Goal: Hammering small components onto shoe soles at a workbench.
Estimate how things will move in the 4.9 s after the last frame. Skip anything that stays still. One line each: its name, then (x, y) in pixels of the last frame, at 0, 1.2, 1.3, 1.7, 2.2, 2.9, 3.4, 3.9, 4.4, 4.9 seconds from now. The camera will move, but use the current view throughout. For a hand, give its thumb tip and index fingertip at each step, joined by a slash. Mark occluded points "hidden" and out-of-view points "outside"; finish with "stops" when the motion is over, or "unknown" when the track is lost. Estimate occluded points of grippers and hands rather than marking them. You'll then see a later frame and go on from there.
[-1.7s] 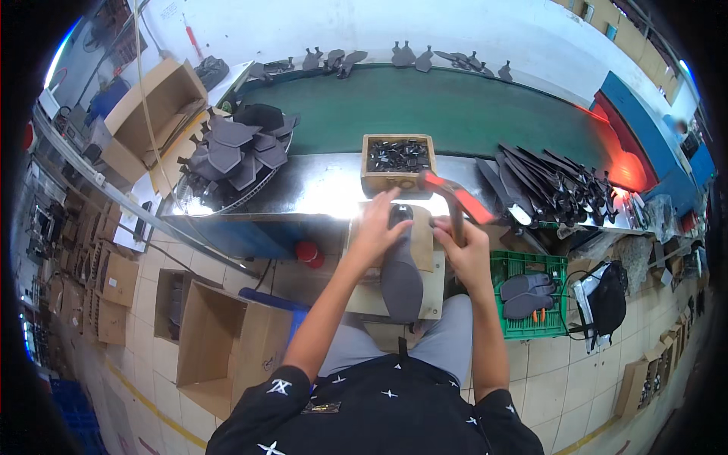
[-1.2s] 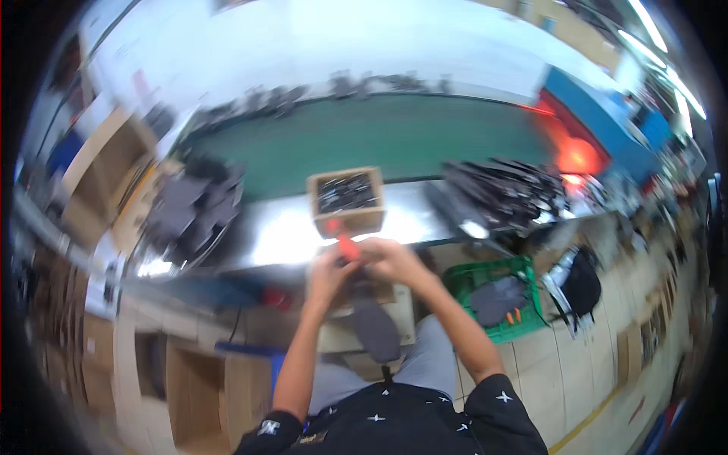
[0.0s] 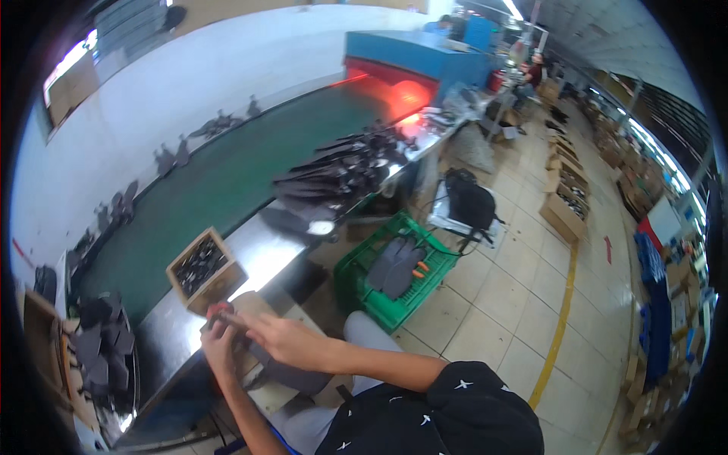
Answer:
red-headed hammer with wooden handle: (231, 320) (257, 302) (264, 297) (257, 330) (260, 337) (260, 337) (260, 337) (255, 333) (434, 322) (394, 303)
dark grey heeled shoe sole: (284, 369) (291, 344) (291, 351) (320, 416) (329, 424) hidden hidden hidden hidden hidden
dark grey heeled shoe sole: hidden hidden hidden hidden hidden hidden hidden (230, 384) (269, 353) (269, 353)
small black heel tip: hidden hidden (252, 310) (291, 371) (305, 380) hidden hidden hidden hidden hidden
left hand: (231, 324)/(231, 317) (258, 317)/(240, 298) (255, 320)/(247, 310) (301, 391)/(297, 390) (311, 395)/(326, 385) (73, 344)/(65, 345) (184, 328)/(168, 305) (177, 339)/(152, 318) (217, 266)/(206, 255) (221, 257)/(209, 244)
right hand: (256, 337)/(241, 314) (276, 317)/(261, 300) (283, 314)/(270, 293) (280, 330)/(261, 325) (306, 369)/(297, 385) (381, 280)/(371, 285) (299, 203)/(296, 196) (282, 348)/(254, 324) (416, 335)/(411, 333) (382, 318)/(376, 317)

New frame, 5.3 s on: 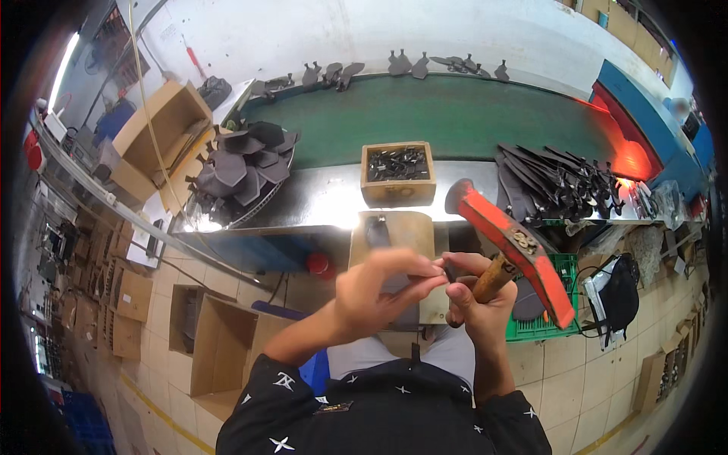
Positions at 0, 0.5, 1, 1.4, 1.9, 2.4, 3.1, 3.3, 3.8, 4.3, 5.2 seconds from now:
red-headed hammer with wooden handle: (504, 262) (498, 280) (420, 196) (393, 225) (387, 232) (425, 220) (405, 246) (461, 229) (398, 232) (401, 259) (401, 259)
dark grey heeled shoe sole: (383, 245) (383, 245) (398, 278) (404, 289) (405, 292) (404, 290) (405, 293) (402, 291) (411, 348) (408, 403) (475, 327)
small black heel tip: (448, 272) (429, 283) (397, 218) (396, 223) (394, 229) (393, 235) (390, 237) (390, 237) (404, 289) (422, 353) hidden
left hand: (432, 282)/(420, 255) (415, 292)/(406, 261) (395, 230)/(391, 220) (391, 242)/(390, 230) (391, 243)/(388, 230) (393, 243)/(394, 231) (400, 260)/(364, 213) (397, 258)/(366, 211) (404, 308)/(401, 305) (412, 374)/(410, 378) (467, 300)/(458, 252)
right hand: (446, 289)/(449, 258) (428, 294)/(437, 274) (403, 225)/(405, 218) (399, 240)/(397, 227) (400, 240)/(391, 229) (416, 247)/(419, 236) (410, 269)/(409, 259) (438, 254)/(432, 250) (412, 253)/(413, 233) (422, 362)/(411, 342) (484, 343)/(488, 328)

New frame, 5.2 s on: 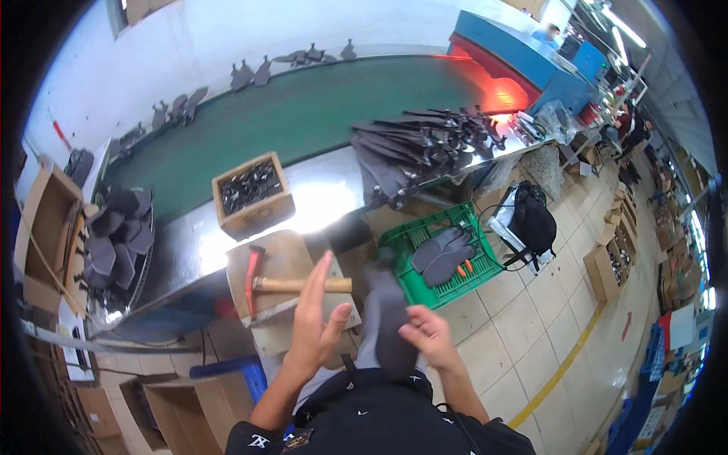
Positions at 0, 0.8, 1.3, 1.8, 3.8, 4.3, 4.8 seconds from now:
red-headed hammer with wooden handle: (282, 284) (282, 284) (282, 284) (282, 284) (253, 275) (380, 287) (420, 298)
dark grey heeled shoe sole: (387, 316) (381, 342) (381, 379) (371, 396) hidden (195, 265) (195, 265)
dark grey heeled shoe sole: hidden hidden hidden hidden (207, 279) (275, 305) (274, 300)
small black heel tip: hidden (391, 307) (355, 325) (349, 343) hidden (188, 215) (188, 215)
left hand: (354, 306)/(327, 258) (329, 309)/(337, 261) (351, 350)/(358, 341) (350, 359)/(357, 333) (198, 261)/(157, 237) (273, 282)/(245, 258) (252, 177)/(251, 177)
right hand: (401, 330)/(399, 313) (399, 381)/(402, 364) (395, 420)/(390, 404) (386, 435)/(381, 423) (254, 287)/(245, 247) (378, 301)/(376, 285) (402, 307)/(396, 303)

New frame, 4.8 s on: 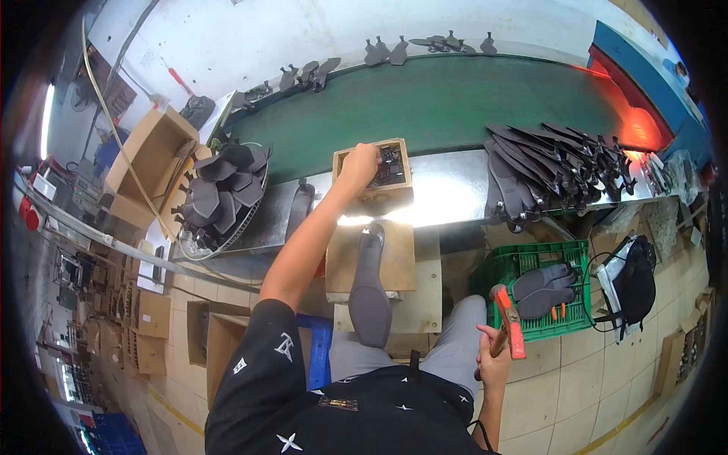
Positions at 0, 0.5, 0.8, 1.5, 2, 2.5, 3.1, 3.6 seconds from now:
red-headed hammer with wooden handle: (505, 330) (500, 278) (483, 304) (435, 258) (386, 211) (382, 246) (401, 220) (386, 247)
dark grey heeled shoe sole: (369, 287) (369, 287) (369, 287) (369, 287) (382, 296) stops
small black heel tip: hidden (397, 227) (397, 317) (389, 286) (377, 235) hidden hidden hidden
left hand: (378, 159)/(376, 158) (385, 230)/(384, 224) (378, 328)/(380, 326) (369, 280)/(366, 259) (377, 241)/(374, 228) (374, 245)/(375, 227) (376, 246)/(377, 231) (377, 245)/(378, 234)
right hand: (484, 335)/(481, 329) (455, 292)/(454, 273) (398, 331)/(402, 313) (391, 295)/(395, 282) (383, 227)/(380, 215) (386, 235)/(381, 230) (392, 249)/(397, 227) (384, 282)/(390, 258)

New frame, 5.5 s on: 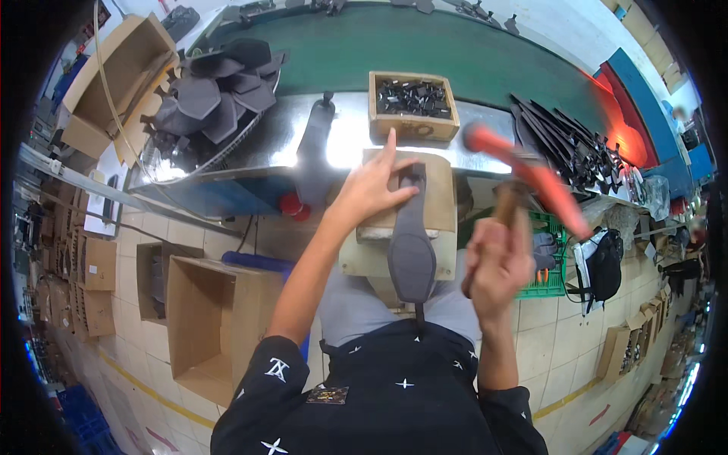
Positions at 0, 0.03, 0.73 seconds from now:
red-headed hammer with wooden handle: (514, 193) (544, 207) (481, 185)
left hand: (417, 193)/(394, 130) (417, 191)/(392, 129) (411, 197)/(411, 186)
right hand: (494, 227)/(496, 201) (519, 236)/(524, 201) (467, 223)/(470, 206)

